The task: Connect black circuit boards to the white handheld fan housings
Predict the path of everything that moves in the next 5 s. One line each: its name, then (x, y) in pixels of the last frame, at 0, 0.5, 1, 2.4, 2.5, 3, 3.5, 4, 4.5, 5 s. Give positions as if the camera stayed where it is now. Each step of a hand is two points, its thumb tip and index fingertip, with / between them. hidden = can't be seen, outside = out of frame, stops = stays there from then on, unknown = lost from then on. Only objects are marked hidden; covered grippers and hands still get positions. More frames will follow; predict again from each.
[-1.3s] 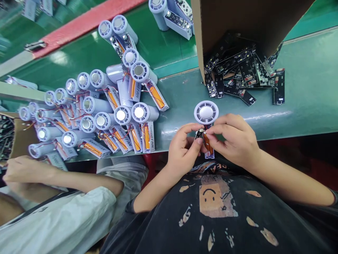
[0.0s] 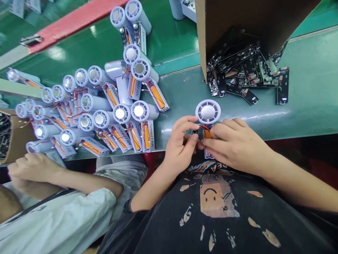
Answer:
black circuit board: (195, 134) (196, 133) (194, 131) (194, 142) (193, 142) (195, 143) (218, 141) (217, 153) (217, 141) (222, 137)
left hand: (196, 135)/(199, 130) (201, 142)/(204, 142) (203, 139)/(201, 139) (199, 138)/(205, 132) (199, 138)/(204, 132) (202, 142)/(206, 135) unknown
right hand: (208, 145)/(207, 145) (206, 136)/(204, 141) (208, 140)/(200, 137) (208, 131)/(209, 138) (208, 131)/(209, 139) (209, 131)/(205, 134) (209, 148)/(215, 155) (207, 154)/(213, 162) (213, 141)/(215, 147) (217, 132)/(218, 138)

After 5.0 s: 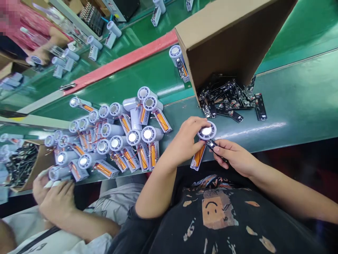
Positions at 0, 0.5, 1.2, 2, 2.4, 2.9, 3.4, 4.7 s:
white handheld fan housing: (203, 142) (206, 144) (205, 143) (203, 138) (206, 146) (208, 147) (213, 150) (209, 145)
black circuit board: (216, 151) (217, 147) (220, 153) (219, 153) (220, 152) (219, 147) (226, 147) (227, 147)
left hand: (202, 138)/(212, 126) (195, 149)/(203, 142) (195, 151)/(203, 144) (199, 150)/(205, 140) (204, 153)/(208, 145) (197, 148)/(201, 133) (206, 149)/(208, 133) (211, 162)/(209, 148)
right hand: (211, 146)/(213, 152) (211, 144)/(214, 149) (210, 144)/(214, 150) (206, 144)/(214, 150) (211, 144)/(214, 148) (215, 149)/(213, 142) (220, 148)/(217, 142) (226, 150)/(221, 142)

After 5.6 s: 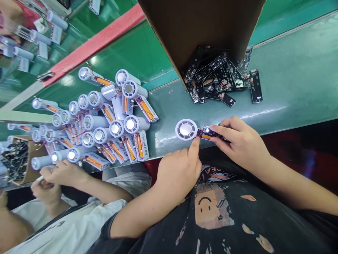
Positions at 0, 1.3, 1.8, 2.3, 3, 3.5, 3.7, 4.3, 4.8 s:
left hand: (193, 154)/(196, 138) (190, 147)/(195, 135) (191, 147)/(196, 135) (200, 137)/(198, 134) (195, 140)/(201, 132) (196, 138)/(201, 131) (195, 137)/(201, 130) (201, 136)/(205, 131) (189, 138)/(195, 117)

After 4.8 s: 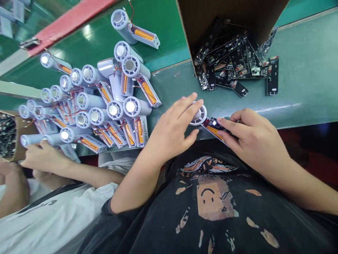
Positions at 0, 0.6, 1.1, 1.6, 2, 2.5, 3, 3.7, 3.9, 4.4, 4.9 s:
black circuit board: (219, 126) (216, 126) (219, 128) (222, 129) (226, 131) (222, 128) (223, 130) (222, 126) (223, 126) (216, 124) (218, 124)
left hand: (195, 126)/(207, 104) (201, 126)/(202, 107) (201, 126)/(204, 108) (208, 126)/(214, 123) (209, 126)/(214, 127) (211, 124)/(213, 125) (205, 127)/(215, 111) (200, 124)/(211, 106) (199, 125)/(211, 106) (199, 126)/(209, 102) unknown
right hand: (220, 131)/(218, 121) (218, 130)/(214, 121) (218, 128)/(213, 124) (220, 132)/(216, 123) (235, 138)/(234, 131) (223, 132)/(221, 128) (223, 132)/(222, 126) (217, 128)/(217, 126) (217, 128)/(217, 126) (214, 125)/(212, 122) (211, 125)/(213, 125)

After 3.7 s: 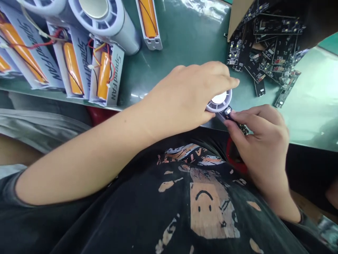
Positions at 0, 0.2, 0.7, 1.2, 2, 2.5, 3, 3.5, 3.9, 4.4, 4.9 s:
white handheld fan housing: (221, 108) (223, 107) (227, 104) (224, 106) (216, 105) (212, 105) (211, 107) (211, 104) (212, 108) (210, 110) (210, 115)
black circuit board: (236, 121) (237, 120) (236, 113) (235, 116) (241, 116) (234, 112) (233, 112) (235, 113) (232, 120) (227, 121) (230, 124)
left hand: (214, 108)/(239, 91) (211, 109)/(240, 91) (209, 109)/(237, 84) unknown
right hand: (228, 120)/(228, 118) (227, 121)/(228, 118) (230, 116)/(227, 111) (226, 114)/(225, 116) (238, 118)/(238, 107) (238, 115)/(239, 106) (239, 114)/(238, 107) (239, 117)/(238, 110) (235, 122)/(232, 116) (230, 123)/(226, 118) (236, 130)/(240, 114)

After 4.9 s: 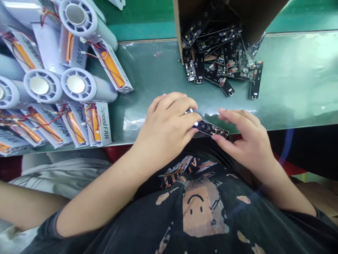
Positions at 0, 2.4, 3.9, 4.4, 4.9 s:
white handheld fan housing: (196, 123) (324, 74) stops
black circuit board: (210, 128) (337, 92) stops
white handheld fan housing: hidden hidden (126, 116) (147, 106) (147, 109)
white handheld fan housing: hidden outside (139, 57) stops
right hand: (213, 134)/(211, 118) outside (168, 163)/(161, 147) (166, 137)/(161, 127) (165, 141)/(161, 128)

